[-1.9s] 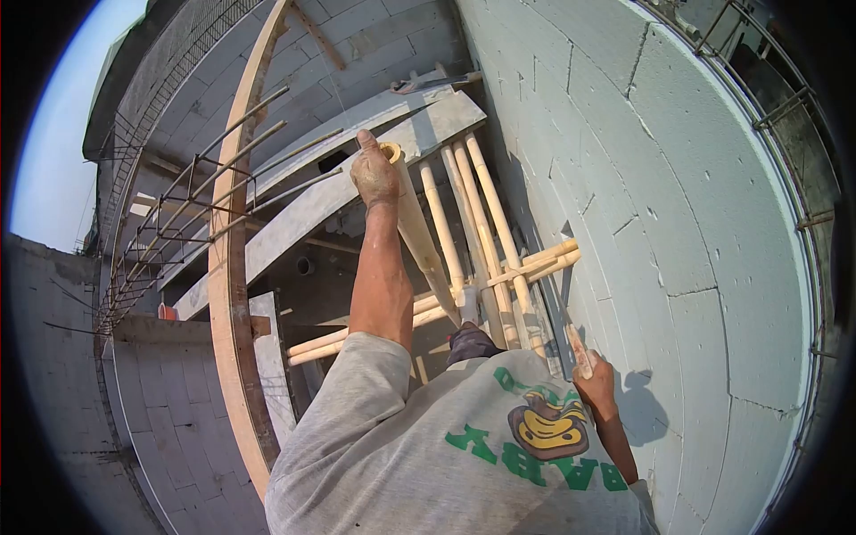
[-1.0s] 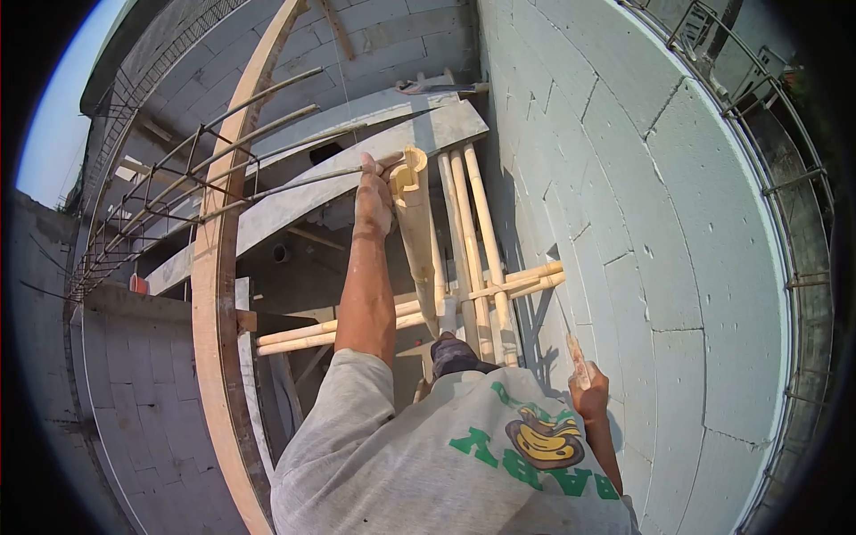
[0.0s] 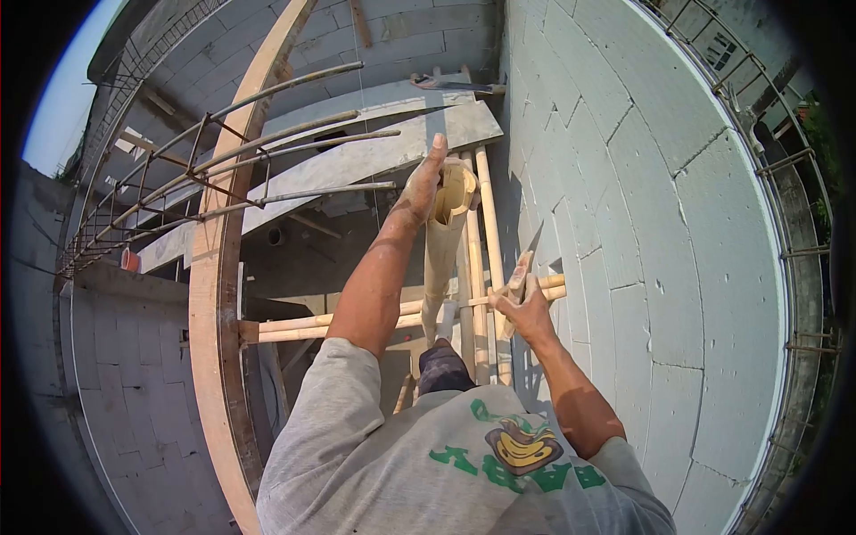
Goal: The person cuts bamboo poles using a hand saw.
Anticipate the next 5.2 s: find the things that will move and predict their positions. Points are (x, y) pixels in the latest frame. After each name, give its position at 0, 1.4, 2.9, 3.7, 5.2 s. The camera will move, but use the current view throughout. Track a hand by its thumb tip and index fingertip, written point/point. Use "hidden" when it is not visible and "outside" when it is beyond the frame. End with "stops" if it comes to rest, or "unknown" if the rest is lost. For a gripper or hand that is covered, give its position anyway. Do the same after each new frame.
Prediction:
hand saw with wooden handle: (527, 258) (513, 281) (492, 295) (443, 256) (467, 288)
left hand: (434, 134)/(472, 186) (468, 224)/(440, 204) (467, 222)/(441, 200) (458, 220)/(444, 206) (457, 221)/(442, 206)
right hand: (491, 301)/(511, 282) (557, 375)/(558, 374) (540, 391)/(553, 395) (474, 343)/(480, 332) (483, 372)/(492, 367)

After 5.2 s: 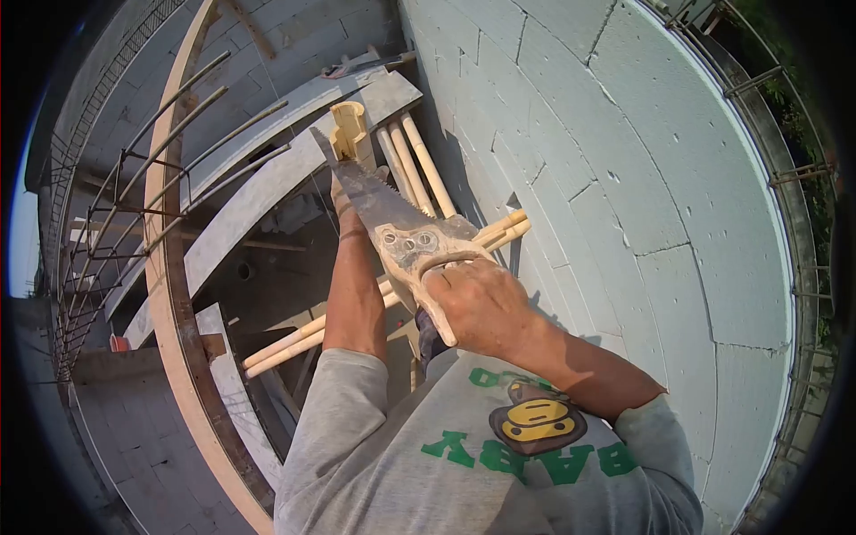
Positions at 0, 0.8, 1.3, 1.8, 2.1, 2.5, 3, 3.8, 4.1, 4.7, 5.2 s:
hand saw with wooden handle: (384, 217) (344, 185) (349, 183) (356, 187) (361, 187) (403, 227) (411, 234) (509, 292) (608, 268) (534, 253) (488, 235)
bamboo pole with notched end: (372, 214) (366, 196) (365, 200) (372, 207) (374, 205) (379, 221) (381, 233) (382, 233) (383, 222) (366, 266) (363, 269)
left hand: (378, 173)/(361, 166) (381, 166)/(366, 160) (359, 170)/(361, 163) (360, 168)/(363, 165) (367, 168)/(362, 164) (377, 162)/(359, 159) (383, 164)/(356, 164) (384, 168)/(350, 164) (384, 161)/(341, 162) (362, 261)/(368, 214) (380, 235)/(329, 224)
right hand: (433, 301)/(440, 291) (394, 265)/(398, 249) (395, 258)/(396, 245) (406, 268)/(412, 254) (406, 272)/(411, 258) (448, 302)/(456, 290) (457, 321)/(465, 311) (574, 394)/(583, 382) (610, 358)/(613, 359) (571, 340)/(576, 334) (540, 314)/(542, 306)

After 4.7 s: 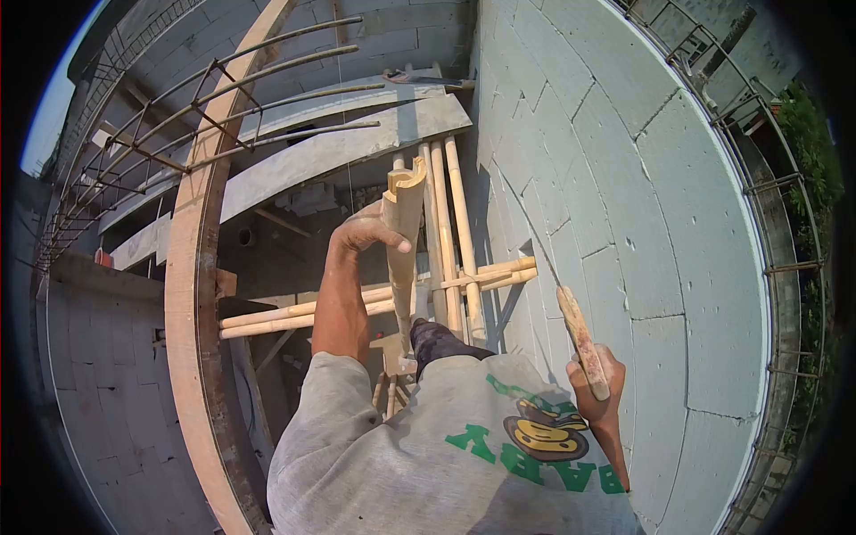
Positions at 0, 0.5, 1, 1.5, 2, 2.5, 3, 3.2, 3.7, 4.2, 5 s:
hand saw with wooden handle: (559, 284) (525, 258) (562, 279) (578, 254) (546, 264) (519, 232) (482, 254) (483, 258) (459, 234) (464, 228) (419, 218)
bamboo pole with notched end: (403, 257) (399, 259) (395, 258) (406, 234) (418, 215) (425, 202) (413, 216) (408, 223) (405, 218) (405, 219) (408, 224)
left hand: (403, 250)/(417, 212) (426, 232)/(381, 207) (413, 222)/(407, 191) (422, 196)/(414, 173) (407, 145)/(424, 147) (418, 139)/(431, 142) (402, 167)/(400, 164) (400, 170)/(402, 164) (393, 164)/(406, 161) (384, 159)/(406, 160) (404, 172)/(405, 173)
right hand: (573, 365)/(577, 362) (552, 336)/(555, 330) (574, 357)/(578, 351) (590, 350)/(597, 341) (601, 367)/(601, 353) (574, 329)/(575, 322) (542, 359)/(549, 343) (542, 359)/(551, 343) (521, 335)/(527, 322) (526, 327)/(534, 319) (483, 310)/(492, 299)

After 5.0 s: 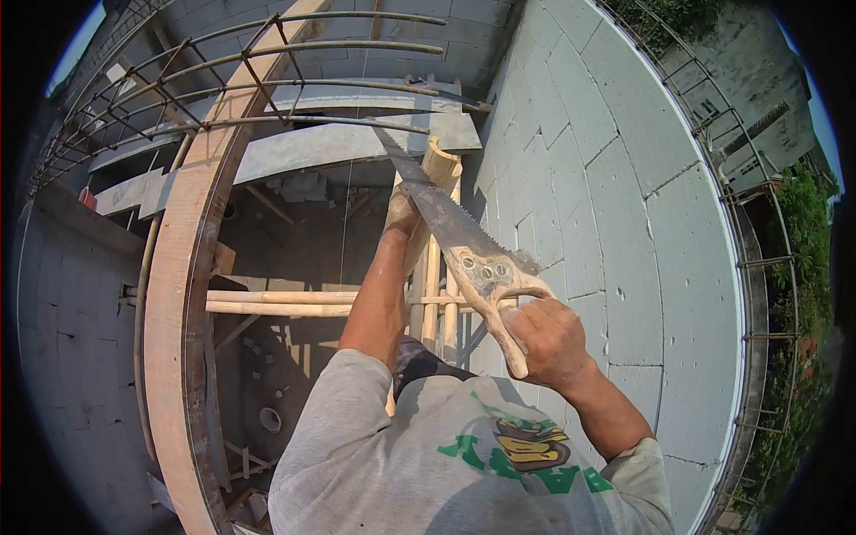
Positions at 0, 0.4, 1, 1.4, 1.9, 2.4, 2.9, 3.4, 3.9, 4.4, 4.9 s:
hand saw with wooden handle: (455, 237) (444, 215) (482, 249) (492, 256) (444, 218) (444, 198) (472, 205) (474, 224) (498, 242) (624, 265) (553, 227)
bamboo pole with notched end: (419, 237) (417, 238) (423, 229) (424, 227) (429, 228) (423, 230) (419, 230) (418, 233) (418, 229) (420, 234) (437, 229)
left hand: (427, 184)/(425, 185) (427, 184)/(431, 180) (418, 168)/(434, 175) (418, 169)/(434, 172) (427, 183)/(425, 177) (413, 178)/(431, 175) (418, 174)/(428, 165) (406, 178)/(416, 171) (409, 173)/(414, 168) (431, 209)/(419, 189) (519, 309)/(516, 315)
right hand: (501, 338)/(512, 329) (483, 313)/(496, 304) (533, 352)/(542, 353) (546, 360)/(552, 359) (486, 307)/(500, 307) (496, 291)/(503, 286) (523, 301)/(527, 291) (527, 316)/(523, 306) (545, 340)/(547, 326) (641, 387)/(639, 362) (549, 323)/(560, 303)

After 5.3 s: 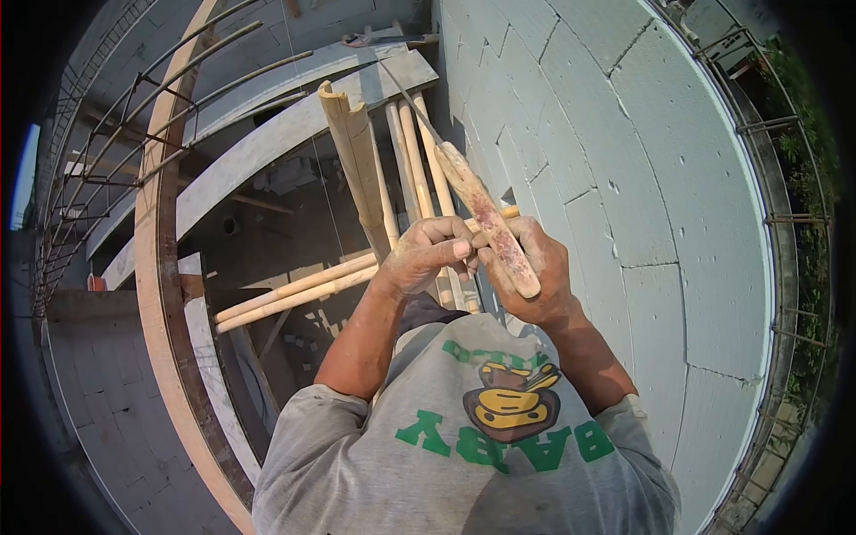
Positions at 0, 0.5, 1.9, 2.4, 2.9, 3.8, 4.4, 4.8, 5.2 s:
hand saw with wooden handle: (443, 150) (440, 159) (501, 162) (515, 181) (316, 250) (319, 144) (347, 160) (364, 169) (372, 166)
bamboo pole with notched end: (358, 178) (358, 178) (358, 178) (350, 191) (354, 178) (369, 182) (370, 176) (350, 207) (353, 196)
left hand: (463, 243)/(472, 251) (477, 253)/(477, 259) (448, 220)/(447, 220) (321, 121)/(341, 118) (336, 119)/(357, 117) (352, 131)/(358, 127) (360, 120)/(361, 119) (349, 107)/(366, 117) (348, 112)/(370, 115)
right hand: (486, 261)/(490, 234) (493, 273)/(494, 241) (530, 248)/(536, 239) (529, 314)/(537, 301) (458, 312)/(453, 299) (382, 211)/(387, 197) (418, 246)/(425, 240) (447, 258)/(444, 254) (452, 260)/(452, 256)

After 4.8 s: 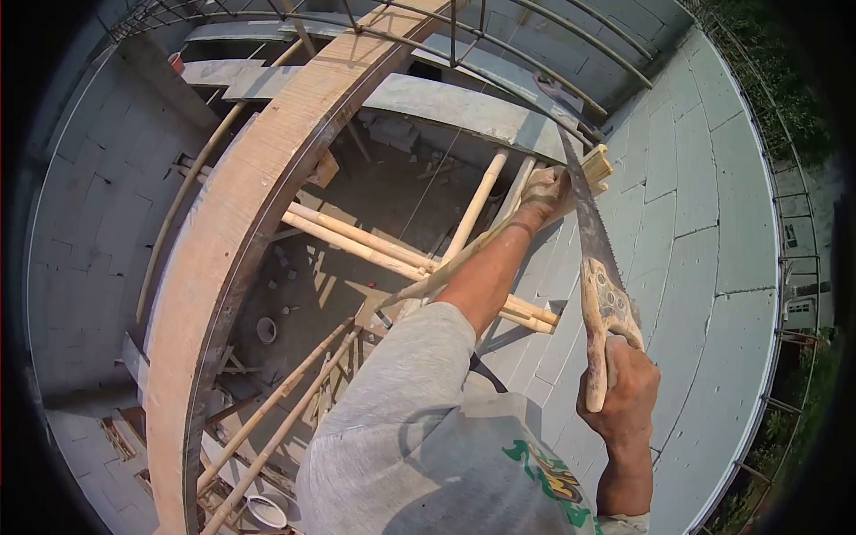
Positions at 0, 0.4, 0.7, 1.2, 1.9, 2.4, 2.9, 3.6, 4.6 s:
hand saw with wooden handle: (597, 254) (601, 256) (596, 232) (592, 232) (589, 228) (591, 234) (559, 182) (565, 173) (598, 272)
bamboo pole with notched end: (502, 237) (512, 231) (521, 227) (518, 227) (512, 229) (508, 231) (508, 230) (507, 232) (503, 240)
left hand: (572, 169)/(564, 181) (565, 169)/(567, 182) (565, 167)/(569, 175) (563, 179)/(560, 182) (564, 184)/(561, 181) (561, 176)/(560, 175) (562, 192)/(558, 188) (563, 193)/(561, 191) (558, 174)/(556, 185)
right hand: (598, 363)/(604, 361) (600, 367)/(606, 366) (592, 337)/(605, 341) (593, 336)/(606, 340) (585, 322)/(599, 327) (584, 341)/(596, 345) (560, 271)/(575, 267) (566, 256)/(577, 243) (594, 379)/(602, 379)

